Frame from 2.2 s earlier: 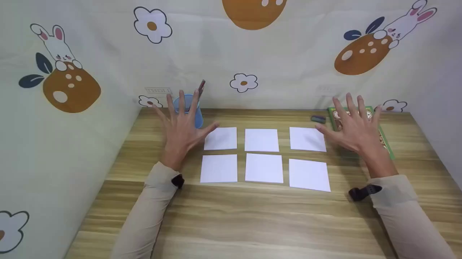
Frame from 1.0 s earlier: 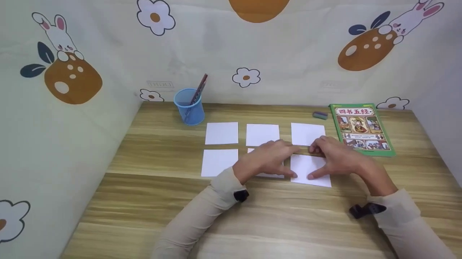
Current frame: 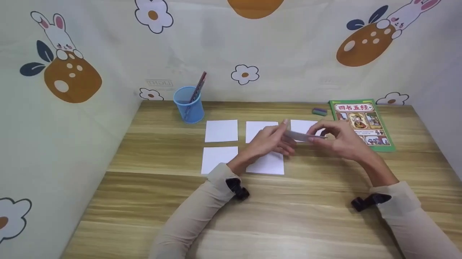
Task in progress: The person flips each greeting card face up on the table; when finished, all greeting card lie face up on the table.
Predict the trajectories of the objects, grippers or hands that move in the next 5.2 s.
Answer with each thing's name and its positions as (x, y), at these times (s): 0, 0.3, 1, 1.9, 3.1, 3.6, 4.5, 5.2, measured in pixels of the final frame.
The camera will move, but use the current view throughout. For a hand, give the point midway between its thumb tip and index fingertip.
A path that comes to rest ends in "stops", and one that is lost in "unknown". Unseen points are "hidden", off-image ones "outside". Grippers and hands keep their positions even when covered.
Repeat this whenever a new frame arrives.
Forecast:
white card with red calligraphy 老师您辛苦了: (303, 137) (301, 141) (308, 155) (307, 160) stops
white card with red calligraphy 桃李满天下: (266, 161) (266, 161) (266, 161) (265, 160) (270, 141) (266, 138) (265, 152) (264, 161)
left hand: (290, 132) (288, 134) (288, 150) (253, 162) (260, 139) (257, 136) (257, 143) (253, 160)
right hand: (305, 141) (300, 145) (302, 150) (273, 156) (265, 135) (268, 132) (266, 141) (267, 164)

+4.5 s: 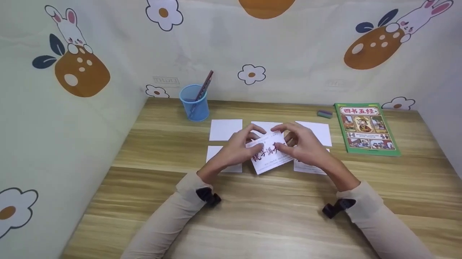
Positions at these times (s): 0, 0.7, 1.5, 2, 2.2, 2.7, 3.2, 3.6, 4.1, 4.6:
white card with red calligraphy 师恩难忘: (224, 159) (224, 159) (225, 159) (224, 163) (225, 157) (235, 138) (240, 137) (234, 147) (223, 156) (223, 156)
left hand: (262, 143) (257, 160) (231, 163) (228, 161) (226, 149) (225, 138) (232, 138) (225, 140) (214, 152) (226, 147)
right hand: (271, 141) (271, 164) (247, 160) (236, 158) (235, 149) (242, 139) (238, 141) (235, 155) (232, 166) (243, 155)

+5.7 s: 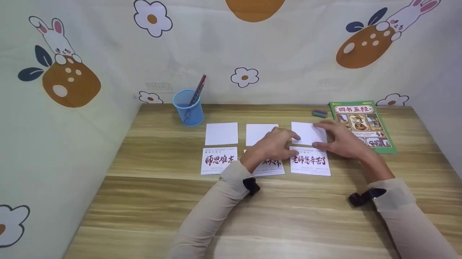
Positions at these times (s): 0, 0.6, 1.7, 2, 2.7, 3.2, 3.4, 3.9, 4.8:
card with pink carnations: (309, 134) (309, 135) (307, 121) (299, 121) (302, 129) (292, 118) (293, 119) (298, 122) (305, 134)
left hand: (295, 147) (296, 154) (304, 128) (297, 121) (292, 124) (283, 113) (281, 112) (284, 118) (290, 149)
right hand: (309, 137) (309, 137) (305, 116) (301, 114) (302, 115) (301, 119) (305, 114) (297, 129) (304, 139)

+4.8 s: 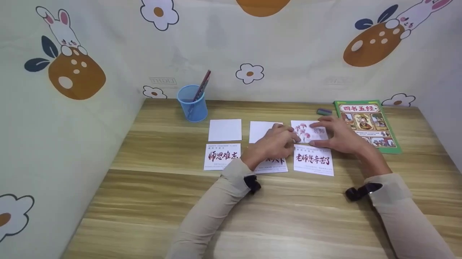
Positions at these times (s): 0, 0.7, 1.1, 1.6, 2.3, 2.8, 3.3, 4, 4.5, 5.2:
card with sunflowers: (265, 132) (265, 132) (265, 132) (266, 132) (269, 125) (269, 105) (264, 113) (265, 117) (265, 127) (266, 131)
left hand: (294, 147) (289, 145) (256, 134) (259, 144) (261, 136) (265, 117) (248, 113) (251, 127) (252, 136) (245, 136)
right hand: (307, 137) (304, 133) (277, 130) (271, 134) (278, 115) (263, 122) (271, 115) (272, 121) (272, 133) (271, 132)

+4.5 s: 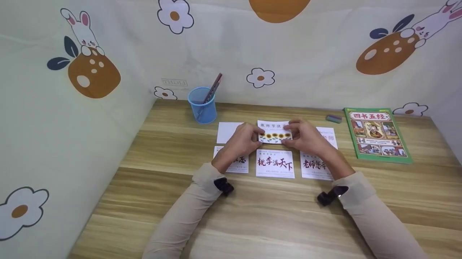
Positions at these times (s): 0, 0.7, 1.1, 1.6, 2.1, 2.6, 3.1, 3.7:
card with plum blossom branch: (231, 132) (231, 132) (231, 132) (234, 133) (239, 122) (241, 115) (241, 112) hidden
left hand: (260, 140) (254, 139) (226, 133) (226, 135) (232, 130) (233, 114) (231, 121) unknown
right hand: (281, 138) (279, 137) (258, 137) (246, 139) (243, 125) (239, 125) (249, 121) unknown

